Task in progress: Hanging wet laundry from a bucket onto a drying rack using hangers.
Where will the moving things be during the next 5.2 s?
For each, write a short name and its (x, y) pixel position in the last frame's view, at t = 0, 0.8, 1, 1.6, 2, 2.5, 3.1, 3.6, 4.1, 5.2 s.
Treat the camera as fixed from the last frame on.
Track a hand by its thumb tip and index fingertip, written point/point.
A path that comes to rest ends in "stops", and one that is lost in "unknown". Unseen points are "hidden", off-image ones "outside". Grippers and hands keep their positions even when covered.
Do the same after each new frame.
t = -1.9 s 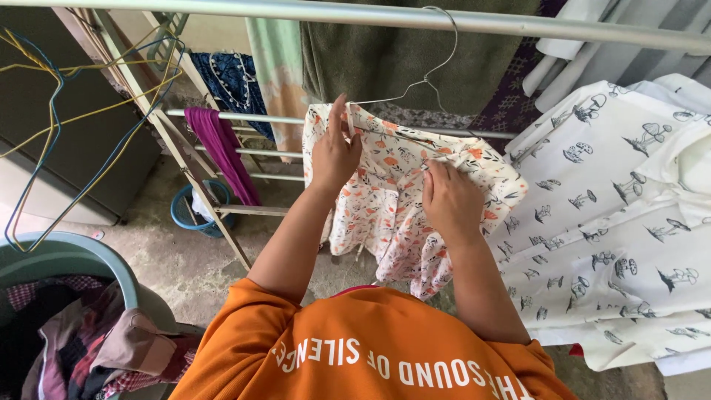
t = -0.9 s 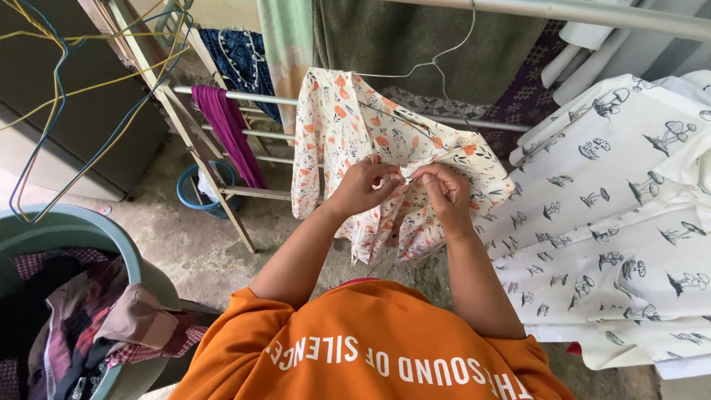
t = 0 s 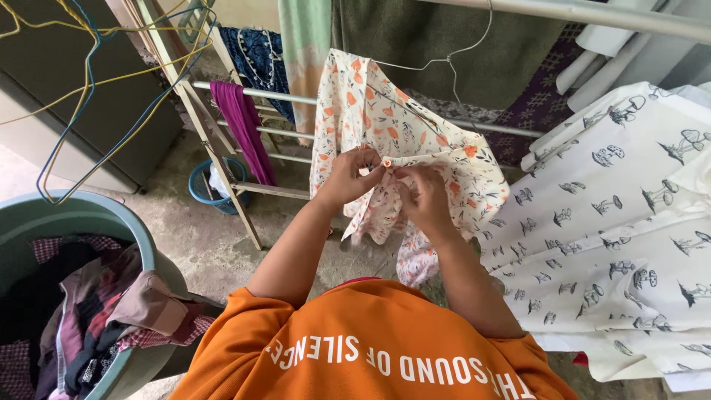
left hand: (384, 172)/(380, 174) (373, 162)/(381, 149) (368, 158)/(370, 134) (388, 175)/(388, 158) (386, 168)/(384, 162) (385, 173)/(385, 170) (381, 172)/(377, 170) (394, 170)/(388, 167) (384, 168)/(382, 166) (401, 167)/(399, 164)
right hand: (398, 185)/(398, 171) (403, 175)/(403, 171) (404, 176)/(400, 173) (393, 176)/(394, 171) (398, 171)/(397, 167) (394, 170)/(398, 167) (405, 164)/(408, 163) (395, 162)/(398, 161) (391, 166)/(394, 165) (408, 163)/(405, 160)

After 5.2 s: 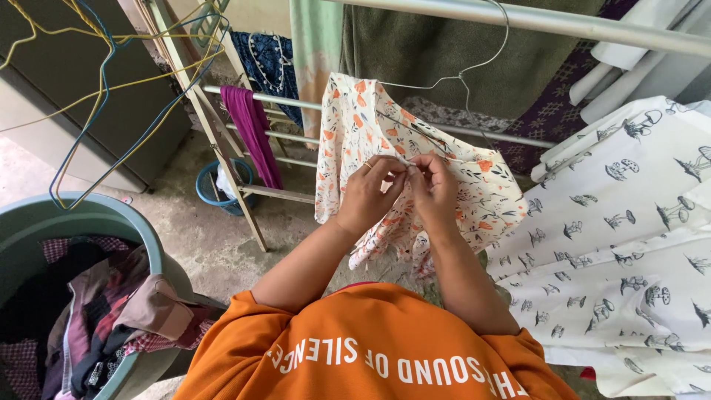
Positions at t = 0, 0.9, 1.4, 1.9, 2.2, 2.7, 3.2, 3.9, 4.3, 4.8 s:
white blouse with orange floral print: (407, 171) (408, 176) (411, 175) (411, 173) (415, 168) (409, 177) (404, 181) (404, 173) (407, 177) (418, 182)
gray wire hanger: (457, 90) (457, 90) (457, 90) (457, 90) (446, 74) (441, 73) (437, 81) (461, 78) (463, 80) (469, 86)
left hand: (404, 172)/(402, 169) (406, 172)/(408, 164) (397, 165)/(398, 160) (393, 85)/(396, 55) (391, 75)/(408, 63) (379, 74)/(406, 58) (374, 79)/(405, 71) (355, 56)/(364, 37) (364, 73)/(373, 76) (391, 97)/(397, 92)
right hand: (411, 168)/(408, 165) (413, 167)/(413, 165) (413, 169)/(410, 163) (486, 169)/(486, 151) (488, 176)/(510, 148) (519, 187)/(526, 173) (533, 182)/(526, 178) (513, 147)/(515, 144) (527, 144)/(522, 144) (540, 154)/(533, 150)

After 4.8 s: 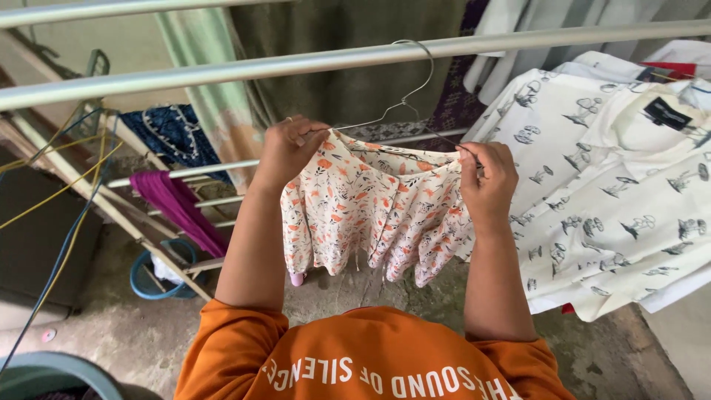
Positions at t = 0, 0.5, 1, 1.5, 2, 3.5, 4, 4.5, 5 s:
white blouse with orange floral print: (375, 204) (406, 203) (447, 214) (477, 209) (520, 192) (560, 173) (531, 178) stops
gray wire hanger: (401, 114) (434, 105) (490, 111) (543, 105) (604, 71) (698, 51) (659, 66) hidden hidden
left hand: (326, 137)/(329, 131) (354, 124)/(356, 120) (403, 123)/(405, 120) (443, 116)/(445, 113) (495, 86)/(497, 85) (549, 92)/(567, 59) (453, 128)/(457, 104) (366, 154)/(366, 134) (317, 198)/(313, 182)
right hand: (466, 150)/(460, 149) (506, 148)/(497, 150) (561, 163)/(552, 166) (610, 169)/(604, 169) (675, 139)/(665, 139) outside (616, 141)/(606, 127) (493, 140)/(481, 132) (435, 155)/(421, 151)

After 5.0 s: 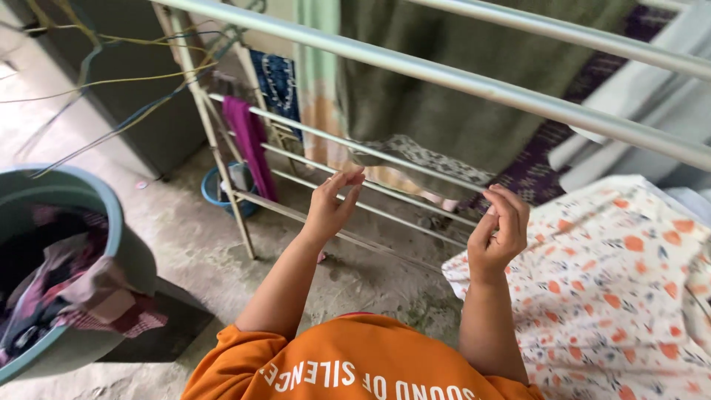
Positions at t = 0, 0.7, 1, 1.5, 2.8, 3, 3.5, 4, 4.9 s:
maroon and pink patterned garment: (58, 278) (58, 278) (58, 278) (58, 278) (58, 278) (58, 278) (58, 278) outside outside
left hand: (360, 188)/(363, 172) (258, 220)/(258, 201) (189, 240)/(187, 221) (105, 278)/(98, 261) outside outside (29, 392)/(18, 384) outside outside
right hand: (495, 203)/(482, 191) (367, 198)/(353, 188) (279, 211)/(265, 203) (186, 230)/(170, 227) (45, 275)/(28, 278) (35, 285)/(16, 290) (61, 319)/(43, 321) (99, 362)/(97, 361) (61, 368)/(60, 371)

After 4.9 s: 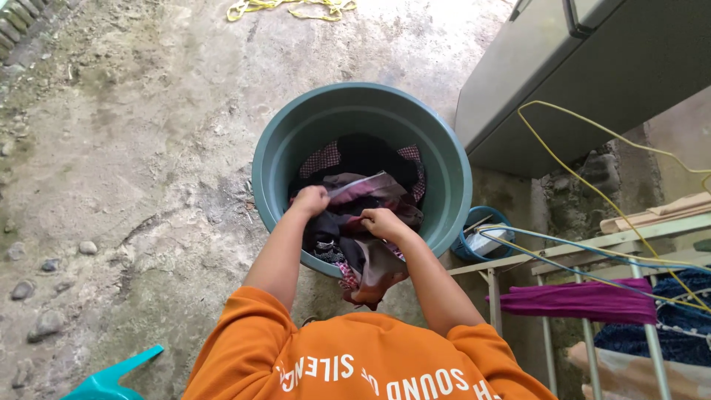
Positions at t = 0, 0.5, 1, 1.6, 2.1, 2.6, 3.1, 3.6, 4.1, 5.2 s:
maroon and pink patterned garment: (361, 202) (354, 181) (365, 176) (380, 193) (398, 218) (398, 209) (399, 211) (398, 199) (380, 178) (396, 194)
left hand: (326, 197)/(328, 198) (310, 135)/(316, 138) (346, 124)/(352, 131) (333, 132)/(341, 126) (348, 169)/(360, 164) (349, 152)/(339, 156) (376, 161)/(369, 121) (344, 107)/(353, 92) (305, 95)/(316, 75) (333, 128)/(344, 125)
right hand: (363, 223)/(359, 220) (375, 205)/(371, 202) (385, 179)/(397, 169) (415, 164)/(415, 159) (435, 165)/(438, 161) (445, 161)/(454, 156) (424, 161)/(430, 151) (406, 171)/(408, 128) (454, 134)/(455, 129) (485, 138)/(479, 109)

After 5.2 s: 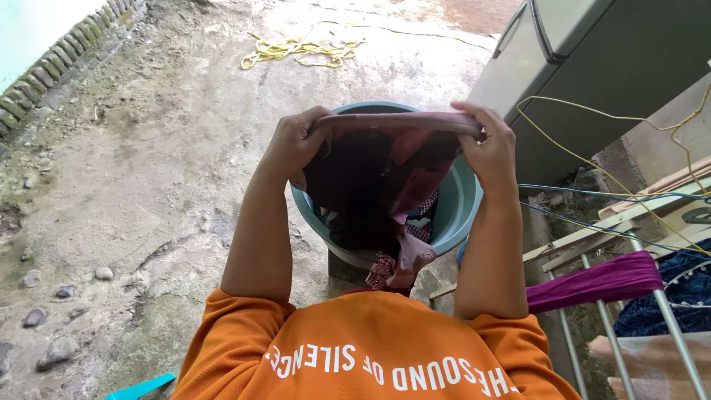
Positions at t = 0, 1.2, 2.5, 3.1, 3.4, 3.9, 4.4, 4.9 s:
maroon and pink patterned garment: (387, 158) (410, 182) (416, 212) (437, 223) (450, 226) (450, 229) (460, 230) (458, 229)
left hand: (332, 124)/(341, 122) (373, 167)/(369, 172) (432, 207)/(414, 197) (446, 206)/(435, 205) (457, 204)/(444, 206) (459, 211)/(448, 209) (470, 210)/(466, 208) (466, 208)/(459, 208)
right hand: (460, 131)/(452, 106) (464, 163)/(451, 138) (429, 195)/(428, 187) (463, 207)/(459, 197) (489, 211)/(485, 209) (578, 225)/(578, 220) (635, 226)/(654, 222) (626, 213)/(611, 219)

